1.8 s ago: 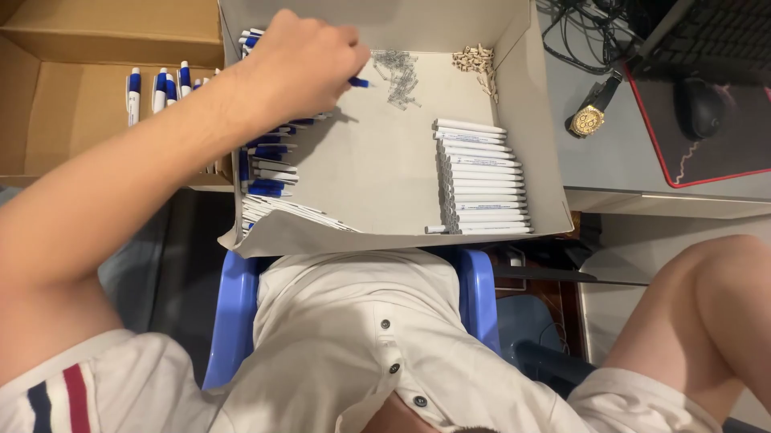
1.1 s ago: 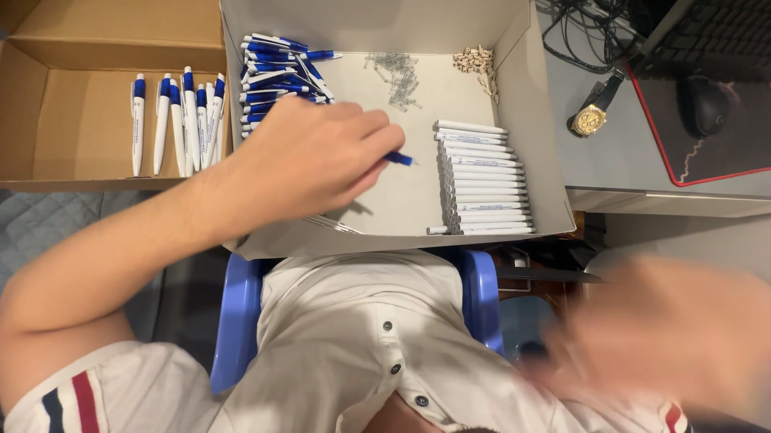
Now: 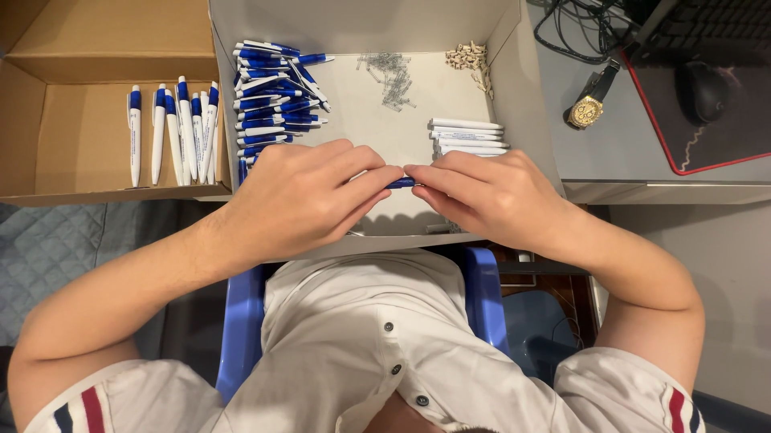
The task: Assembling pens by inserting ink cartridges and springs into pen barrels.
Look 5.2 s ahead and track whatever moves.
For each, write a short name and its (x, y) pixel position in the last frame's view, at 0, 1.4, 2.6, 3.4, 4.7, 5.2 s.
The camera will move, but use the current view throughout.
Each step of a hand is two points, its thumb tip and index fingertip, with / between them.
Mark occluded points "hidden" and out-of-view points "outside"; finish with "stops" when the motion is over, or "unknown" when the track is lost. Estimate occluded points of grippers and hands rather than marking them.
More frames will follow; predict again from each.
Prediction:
blue pen top with white clip: (401, 183) (398, 195) (378, 207) (351, 189) (350, 179) (352, 182)
white printed pen barrel: hidden hidden (438, 210) (428, 189) (430, 170) (431, 174)
left hand: (386, 183)/(393, 171) (379, 186)/(373, 194) (394, 196)/(393, 202) (360, 185)/(363, 181) (366, 179)/(369, 165) (372, 183)/(372, 170)
right hand: (419, 185)/(415, 167) (410, 206)/(411, 185) (412, 215)/(420, 182) (452, 197)/(454, 178) (478, 163)/(469, 166) (483, 163)/(472, 178)

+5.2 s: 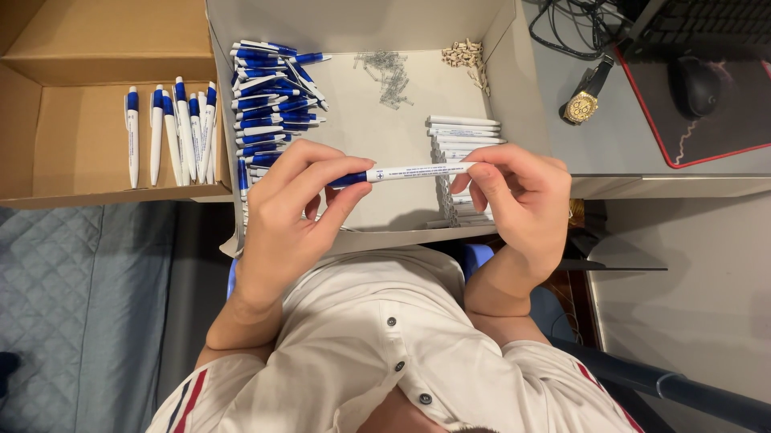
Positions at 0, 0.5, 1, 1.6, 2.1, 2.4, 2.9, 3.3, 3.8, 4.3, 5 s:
white printed pen barrel: (426, 171) (429, 175) (432, 180) (427, 165) (427, 168) (430, 174) (431, 182) stops
left hand: (368, 180)/(368, 167) (371, 186)/(372, 170) (376, 190)/(377, 176) (367, 179)/(366, 169) (370, 185)/(370, 173) (374, 189)/(374, 170) (378, 191)/(377, 173) (379, 191)/(378, 175) (370, 187)/(377, 172) (370, 188)/(376, 175) (374, 191)/(377, 181)
right hand: (478, 158)/(468, 174) (484, 158)/(474, 196) (491, 157)/(492, 214) (461, 173)/(470, 147) (465, 165)/(465, 160) (469, 165)/(464, 169) (478, 164)/(472, 199) (485, 163)/(487, 215) (489, 166)/(492, 214) (490, 163)/(496, 214) (495, 163)/(504, 215)

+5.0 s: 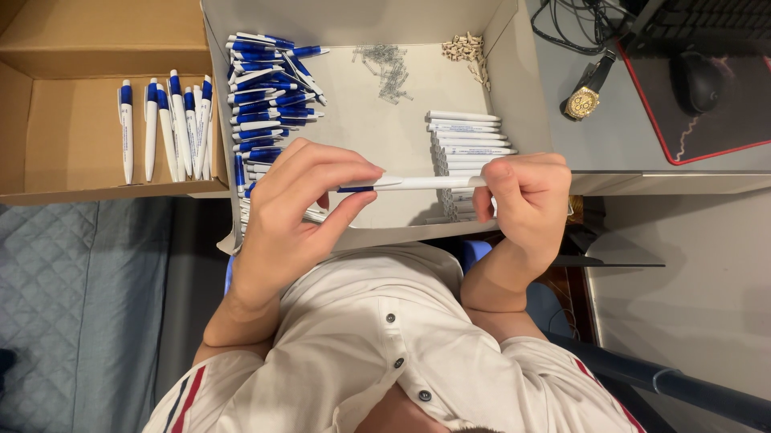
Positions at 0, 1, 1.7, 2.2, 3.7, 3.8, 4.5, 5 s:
white printed pen barrel: (435, 182) (437, 175) (437, 161) (440, 160) (438, 162) (438, 164) (442, 174) (438, 180)
left hand: (374, 187)/(377, 177) (375, 190)/(377, 169) (369, 187)/(370, 164) (361, 180)/(363, 163) (361, 177)/(364, 163) (361, 177)/(364, 163) (366, 182)/(369, 170) (368, 184)/(371, 176)
right hand: (498, 159)/(506, 212) (496, 158)/(489, 197) (470, 156)/(473, 148) (471, 154)/(478, 150) (472, 157)/(468, 157) (473, 158)/(467, 158) (482, 159)/(466, 184) (488, 158)/(489, 205)

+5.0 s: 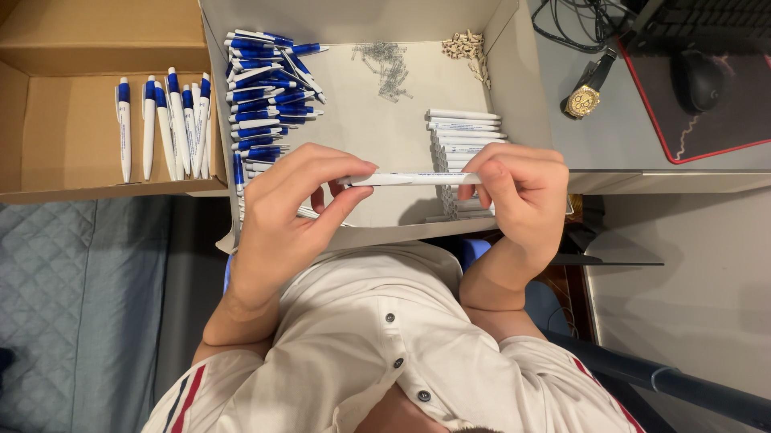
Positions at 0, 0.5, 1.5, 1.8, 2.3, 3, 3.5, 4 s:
blue pen top with white clip: (359, 180) (358, 174) (359, 176) (357, 175) (357, 175) (355, 173) (335, 183) (116, 145)
white printed pen barrel: (438, 178) (439, 168) (438, 160) (437, 161) (436, 163) (434, 167) (414, 180) (229, 133)
left hand: (368, 183)/(371, 174) (373, 185)/(372, 168) (368, 181)/(369, 166) (368, 180)/(369, 165) (368, 180)/(369, 165) (366, 180)/(369, 167) (342, 188)/(345, 174) (141, 139)/(98, 123)
right hand: (489, 156)/(489, 204) (471, 156)/(464, 186) (461, 158)/(467, 151) (459, 160)/(465, 152) (457, 159)/(463, 155) (460, 166)/(463, 161) (438, 179)/(440, 175) (464, 174)/(460, 175)

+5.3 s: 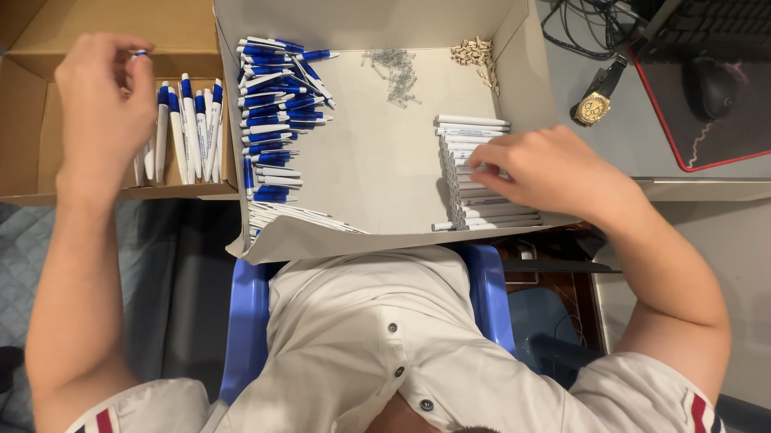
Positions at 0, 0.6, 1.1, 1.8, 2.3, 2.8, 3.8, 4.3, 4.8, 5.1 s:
blue pen top with white clip: (141, 55) hidden hidden (155, 95) stops
thin white ink cartridge: hidden hidden hidden hidden hidden (341, 225) (370, 99) (383, 47) stops
left hand: (133, 61)/(149, 51) (183, 83)/(180, 67) (198, 82)/(177, 77) (330, 194)/(327, 185) (326, 220)/(322, 216) (319, 205)/(316, 219) (366, 100)/(357, 89) (353, 58)/(359, 49) (342, 61)/(354, 59) (359, 62)/(358, 59)
right hand: (478, 174)/(479, 167) (477, 136)/(466, 119) (477, 136)/(468, 126) (469, 119)/(460, 108) (472, 111)/(460, 108) (482, 111)/(458, 105) (483, 111)/(462, 107) (486, 109)/(465, 105) (479, 106)/(465, 105) (466, 106)/(457, 96)

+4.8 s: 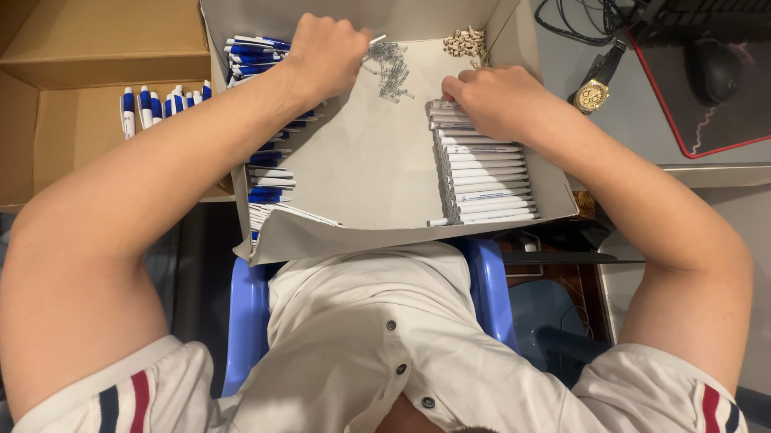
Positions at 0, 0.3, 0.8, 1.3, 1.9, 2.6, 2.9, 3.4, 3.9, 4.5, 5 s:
thin white ink cartridge: (371, 42) (376, 42) (377, 41) (376, 44) (373, 33) (373, 27) (374, 22) (379, 30) (403, 115) (378, 194) (375, 188)
white printed pen barrel: (452, 105) (447, 101) (443, 100) (442, 102) (442, 103) (441, 103) (444, 103) (453, 97) (475, 152) (465, 221) (468, 209)
small metal spring: hidden hidden hidden hidden hidden hidden hidden hidden hidden (405, 204) (414, 191)
left hand: (333, 58)/(345, 56) (350, 59)/(349, 56) (337, 60)/(352, 53) (336, 64)/(348, 65) (354, 55)/(348, 47) (365, 42)/(348, 44) (359, 42)/(351, 30) (372, 43)/(350, 41) (397, 138)/(375, 130) (392, 209)/(380, 209) (372, 199)/(388, 177)
right hand: (472, 99)/(458, 98) (459, 100)/(450, 90) (457, 102)/(446, 94) (458, 103)/(445, 96) (457, 105)/(445, 96) (457, 105)/(444, 95) (456, 109)/(447, 95) (460, 106)/(457, 90) (473, 152)/(463, 132) (422, 211)/(418, 203) (431, 191)/(432, 194)

